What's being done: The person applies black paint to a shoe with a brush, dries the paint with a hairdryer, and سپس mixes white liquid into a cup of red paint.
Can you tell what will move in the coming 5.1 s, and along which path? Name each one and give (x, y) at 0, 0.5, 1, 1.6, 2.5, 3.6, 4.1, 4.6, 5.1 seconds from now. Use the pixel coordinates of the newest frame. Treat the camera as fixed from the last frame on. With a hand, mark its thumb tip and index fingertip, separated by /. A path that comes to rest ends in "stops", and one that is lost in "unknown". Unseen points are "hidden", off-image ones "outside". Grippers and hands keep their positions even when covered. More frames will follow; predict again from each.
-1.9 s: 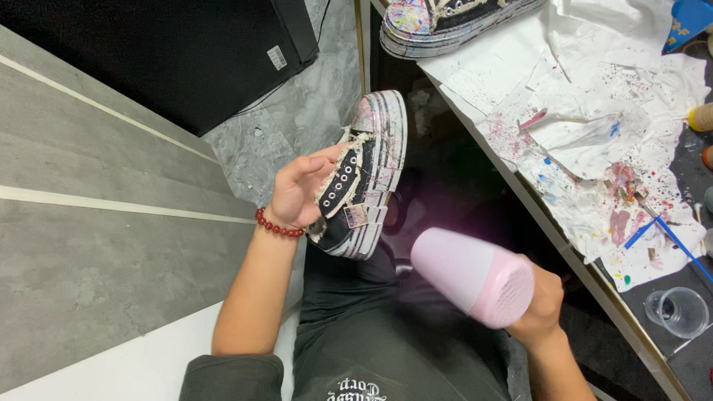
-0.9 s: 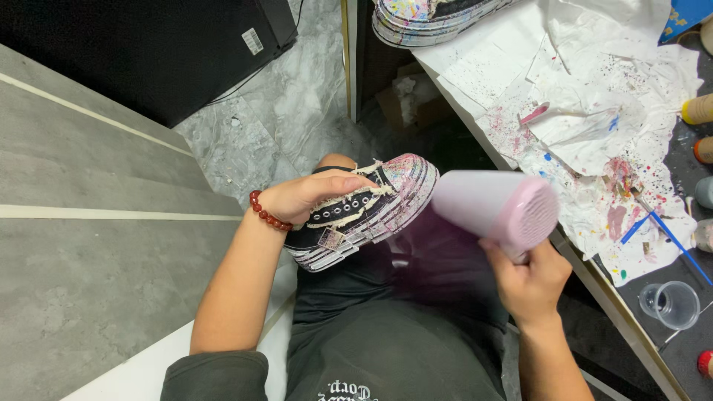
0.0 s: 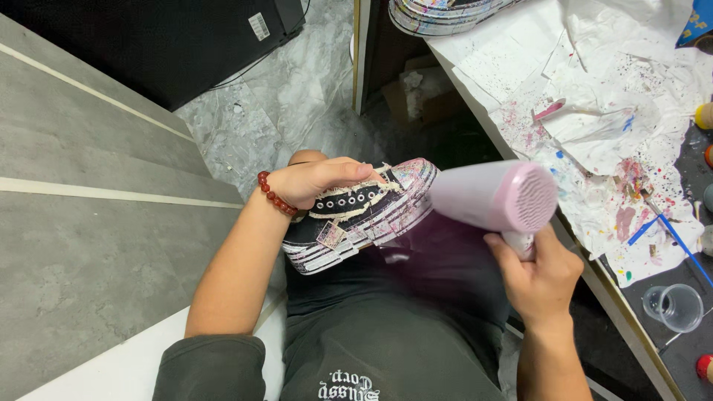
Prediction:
black paint-splattered platform sneaker: (360, 216) (361, 216) (358, 204) (360, 179) (385, 185) (373, 212) (373, 216) (371, 219) (375, 214)
pink and white hairdryer: (496, 198) (450, 234) (429, 251) (408, 277) (442, 246) (468, 227) (470, 231) (525, 200) (460, 256)
left hand: (367, 168)/(386, 189) (367, 160)/(389, 186) (347, 128)/(382, 161) (327, 120)/(373, 133) (370, 151)/(397, 157) (371, 161)/(396, 188) (375, 168)/(399, 195) (375, 169)/(396, 200) (371, 152)/(397, 187)
right hand: (495, 231)/(526, 207) (469, 247)/(487, 233) (446, 263)/(455, 246) (442, 272)/(449, 258) (484, 237)/(497, 223) (488, 237)/(505, 224) (493, 240)/(509, 223) (495, 238)/(515, 225) (475, 264)/(484, 250)

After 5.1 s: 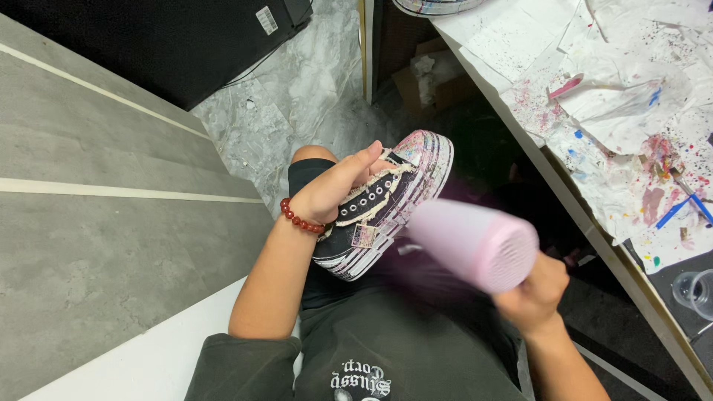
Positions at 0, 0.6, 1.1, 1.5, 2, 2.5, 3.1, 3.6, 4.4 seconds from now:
black paint-splattered platform sneaker: (384, 206) (386, 202) (405, 186) (401, 207) (401, 217) (399, 222) (409, 186) (397, 147) (375, 140)
pink and white hairdryer: (475, 244) (453, 278) (502, 232) (559, 177) (558, 189) (544, 196) (534, 211) (493, 234) (490, 253)
left hand: (377, 144)/(406, 178) (375, 150)/(404, 177) (383, 194)/(399, 187) (385, 204)/(395, 206) (392, 199)/(388, 214) (386, 211)/(383, 218) (385, 182)/(410, 181) (335, 148)/(382, 117) (308, 143)/(343, 122)
right hand: (491, 252)/(499, 237) (484, 268)/(497, 251) (538, 240)/(554, 218) (540, 235)/(566, 218) (546, 251)/(561, 227) (538, 252)/(549, 235) (535, 232)/(561, 217) (504, 247)/(523, 229) (484, 274)/(506, 247)

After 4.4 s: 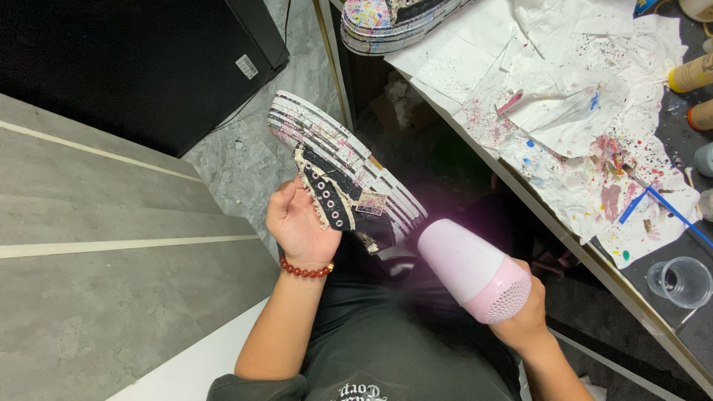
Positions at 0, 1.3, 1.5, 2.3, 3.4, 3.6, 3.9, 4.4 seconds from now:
black paint-splattered platform sneaker: (348, 176) (419, 203) (422, 207) (413, 219) (415, 235) (415, 237) (411, 235) (402, 228)
pink and white hairdryer: (475, 271) (521, 283) (520, 276) (526, 262) (525, 214) (522, 215) (517, 215) (497, 226)
left hand: (285, 186)/(316, 163) (414, 240)/(415, 239) (423, 241)/(421, 239) (424, 256)/(425, 253) (415, 245)/(413, 241) (416, 247)/(417, 244) (400, 253)/(409, 249) (396, 246)/(399, 245)
right hand: (471, 292)/(489, 263) (529, 299)/(548, 278) (548, 294)/(564, 283) (565, 274)/(582, 257) (543, 247)/(558, 217) (538, 249)/(553, 218) (527, 261)/(546, 234) (509, 275)/(520, 247)

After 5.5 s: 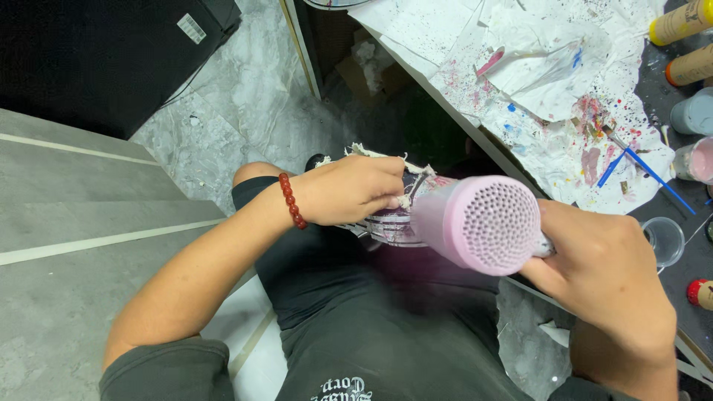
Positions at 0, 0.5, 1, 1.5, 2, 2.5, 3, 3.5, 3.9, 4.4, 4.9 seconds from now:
black paint-splattered platform sneaker: (384, 203) (394, 188) (391, 176) (389, 178) (397, 167) (396, 173) (398, 173) (388, 164) (387, 154) (395, 173) (382, 173)
pink and white hairdryer: (477, 224) (554, 196) (515, 225) (488, 244) (516, 222) (534, 213) (527, 215) (487, 221) (494, 220) (557, 180) (533, 181)
left hand: (395, 204)/(395, 200) (393, 175)/(386, 177) (383, 161)/(385, 166) (383, 173)/(381, 181) (389, 188)/(389, 179) (372, 178)/(387, 178) (356, 164)/(380, 168) (385, 178)/(392, 170) (396, 195)/(390, 191) (373, 182)/(375, 176) (352, 185)/(352, 178)
right hand: (512, 242)/(532, 215) (549, 216)/(572, 193) (500, 242)/(523, 212) (485, 254)/(516, 225) (506, 235)/(535, 209) (515, 232)/(541, 205) (507, 234)/(532, 207) (500, 236)/(511, 213) (501, 237)/(515, 212) (549, 218)/(556, 208) (508, 219)/(505, 214)

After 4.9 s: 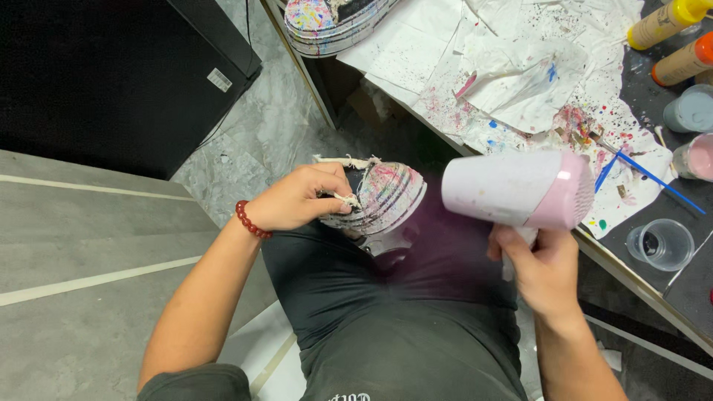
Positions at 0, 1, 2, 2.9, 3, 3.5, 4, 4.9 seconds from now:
black paint-splattered platform sneaker: (373, 198) (348, 208) (307, 189) (314, 199) (317, 198) (315, 189) (342, 208) (355, 229)
pink and white hairdryer: (519, 192) (450, 181) (453, 284) (413, 309) (400, 331) (427, 313) (444, 287) (458, 260)
left hand: (347, 212)/(346, 205) (304, 229)/(319, 193) (296, 175)/(306, 169) (302, 178)/(303, 179) (304, 180)/(305, 181) (304, 193)/(307, 186) (329, 210)/(335, 203) (344, 238)/(353, 230)
right hand: (500, 230)/(498, 226) (422, 208)/(422, 184) (450, 300)/(450, 274) (420, 324)/(426, 298) (417, 326)/(422, 300) (435, 313)/(442, 295) (442, 309)/(448, 284) (457, 278)/(462, 242)

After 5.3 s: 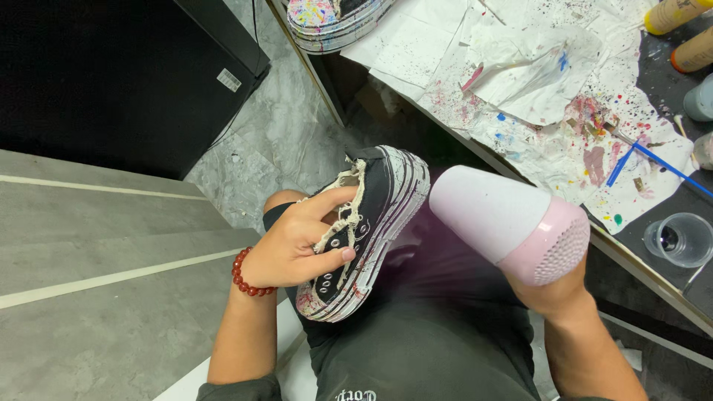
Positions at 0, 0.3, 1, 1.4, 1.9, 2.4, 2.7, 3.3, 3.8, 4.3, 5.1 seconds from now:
black paint-splattered platform sneaker: (362, 234) (361, 239) (362, 242) (347, 245) (355, 236) (353, 223) (351, 219) (340, 212) (303, 176) (310, 201) (306, 194)
pink and white hairdryer: (510, 225) (539, 207) (505, 196) (490, 229) (446, 283) (446, 258) (448, 264) (443, 301) (394, 292) (394, 298) (399, 291)
left hand: (350, 256)/(354, 250) (344, 262)/(338, 256) (345, 266)/(342, 257) (344, 252)/(347, 246) (351, 235)/(355, 227) (350, 210)/(356, 208) (352, 206)/(354, 204) (332, 185)/(338, 183) (301, 166)/(298, 176) (286, 177)/(297, 179) (282, 177)/(295, 177)
right hand: (484, 257)/(485, 225) (506, 240)/(518, 207) (491, 229)/(500, 204) (491, 237)/(502, 209) (457, 275)/(466, 251) (447, 276)/(454, 258) (451, 279)/(460, 261) (445, 301)/(455, 279) (412, 299)/(410, 273) (412, 299)/(409, 276) (416, 284)/(418, 262)

